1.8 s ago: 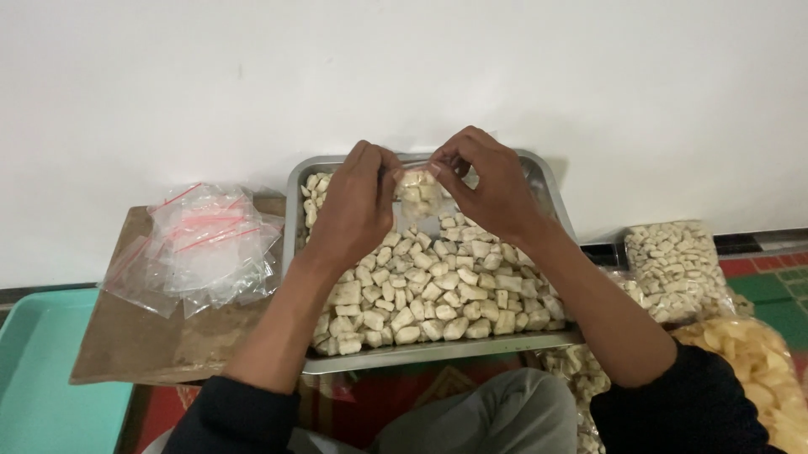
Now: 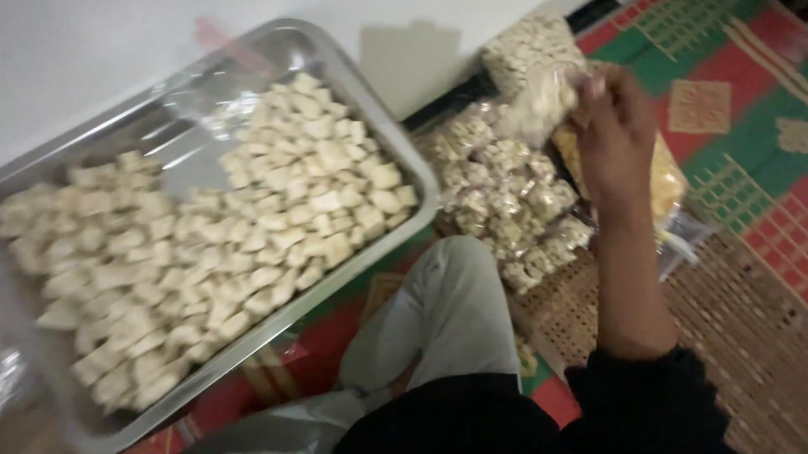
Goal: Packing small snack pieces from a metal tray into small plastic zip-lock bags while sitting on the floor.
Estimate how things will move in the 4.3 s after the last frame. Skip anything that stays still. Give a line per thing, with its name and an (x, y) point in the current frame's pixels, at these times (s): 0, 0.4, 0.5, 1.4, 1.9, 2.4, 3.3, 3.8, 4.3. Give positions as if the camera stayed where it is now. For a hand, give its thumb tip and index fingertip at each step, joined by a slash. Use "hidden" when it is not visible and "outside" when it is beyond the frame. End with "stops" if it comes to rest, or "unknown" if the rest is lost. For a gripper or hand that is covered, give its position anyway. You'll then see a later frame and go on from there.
small zip-lock bag filled with snacks: (539, 105) (529, 285) (520, 278) (533, 304) (530, 289) (530, 289) hidden hidden hidden
single empty zip-lock bag: (225, 83) (225, 83) (225, 83) (225, 83) (225, 83) (225, 83) (245, 124) (184, 114) (170, 103)
right hand: (593, 94)/(586, 85) (536, 289)/(536, 278) (536, 288)/(539, 276) (526, 318)/(548, 314) (521, 308)/(534, 306) (565, 236)/(571, 234) (305, 103)/(314, 97) (248, 107)/(259, 88) (234, 92)/(247, 69)

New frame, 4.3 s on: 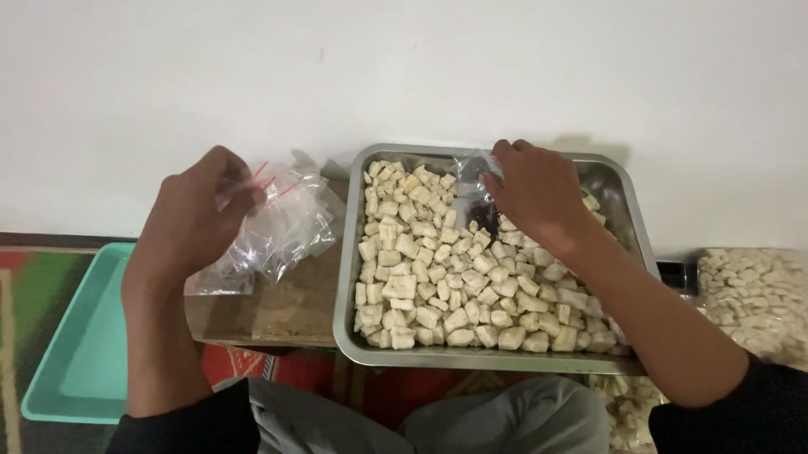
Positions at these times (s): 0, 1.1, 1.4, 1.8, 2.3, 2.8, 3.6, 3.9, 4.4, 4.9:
single empty zip-lock bag: (473, 175) (542, 146) (551, 144) (543, 162) (570, 165) (565, 143) (499, 183) (499, 182) stops
small bunch of empty zip-lock bags: (271, 208) (493, 170) (500, 170) (507, 173) (531, 173) (510, 180) stops
left hand: (256, 198)/(240, 183) (490, 154)/(484, 134) (479, 157)/(477, 117) (487, 203)/(490, 174) (504, 195)/(498, 172) (487, 210)/(485, 190) (462, 169)/(467, 164) (463, 169)/(462, 167) (469, 170)/(464, 166) (464, 177)/(461, 172)
right hand: (490, 175)/(505, 162) (565, 142)/(567, 138) (576, 129)/(585, 129) (554, 150)/(556, 137) (580, 168)/(596, 148) (569, 119)/(579, 121) (527, 167)/(523, 155) (533, 161)/(530, 150) (527, 161)/(530, 147) (524, 154)/(533, 149)

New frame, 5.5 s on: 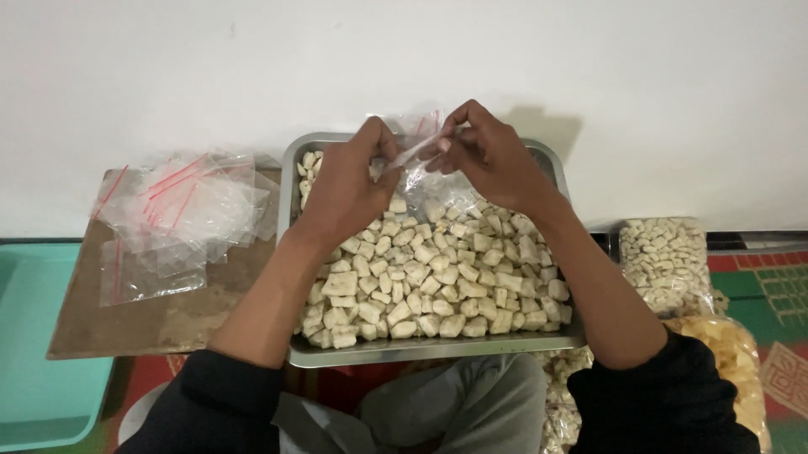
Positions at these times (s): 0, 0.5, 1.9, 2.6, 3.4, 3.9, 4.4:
single empty zip-lock bag: (422, 159) (422, 176) (421, 185) stops
left hand: (393, 168)/(394, 155) (411, 167)/(408, 139) (408, 151)/(409, 152) (411, 162)/(409, 160) (408, 160)/(405, 161) (405, 158)/(404, 158) (409, 161)/(407, 164)
right hand: (444, 142)/(441, 134) (430, 157)/(428, 146) (419, 155)/(411, 142) (419, 160)/(420, 157) (424, 159)/(419, 157) (422, 167)/(410, 159) (419, 162)/(418, 162)

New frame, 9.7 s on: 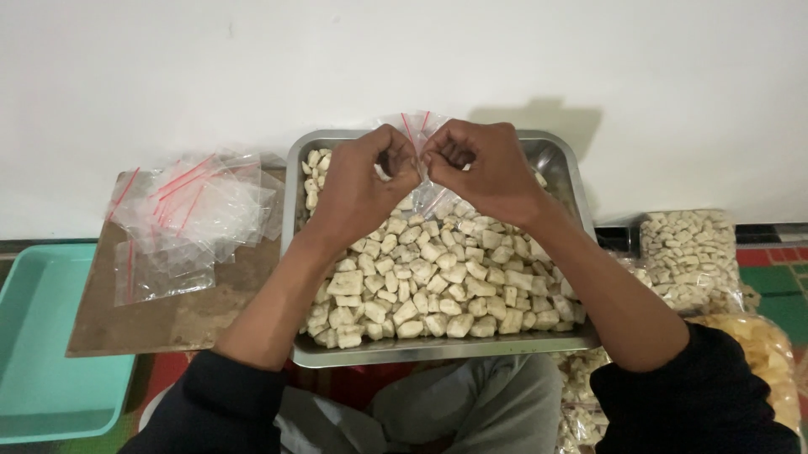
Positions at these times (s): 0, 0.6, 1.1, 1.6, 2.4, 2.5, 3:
single empty zip-lock bag: (429, 189) (429, 186) (430, 187) (429, 186) (432, 180) (434, 170) (424, 169)
left hand: (412, 166)/(411, 166) (419, 156)/(419, 154) (411, 155)/(409, 155) (416, 162)/(412, 160) (414, 165)/(415, 164) (408, 163)/(409, 167) (394, 151)/(395, 167)
right hand: (428, 160)/(429, 161) (433, 149)/(428, 151) (428, 152)/(420, 151) (429, 160)/(426, 155) (438, 142)/(434, 132) (447, 137)/(452, 122) (445, 144)/(424, 142)

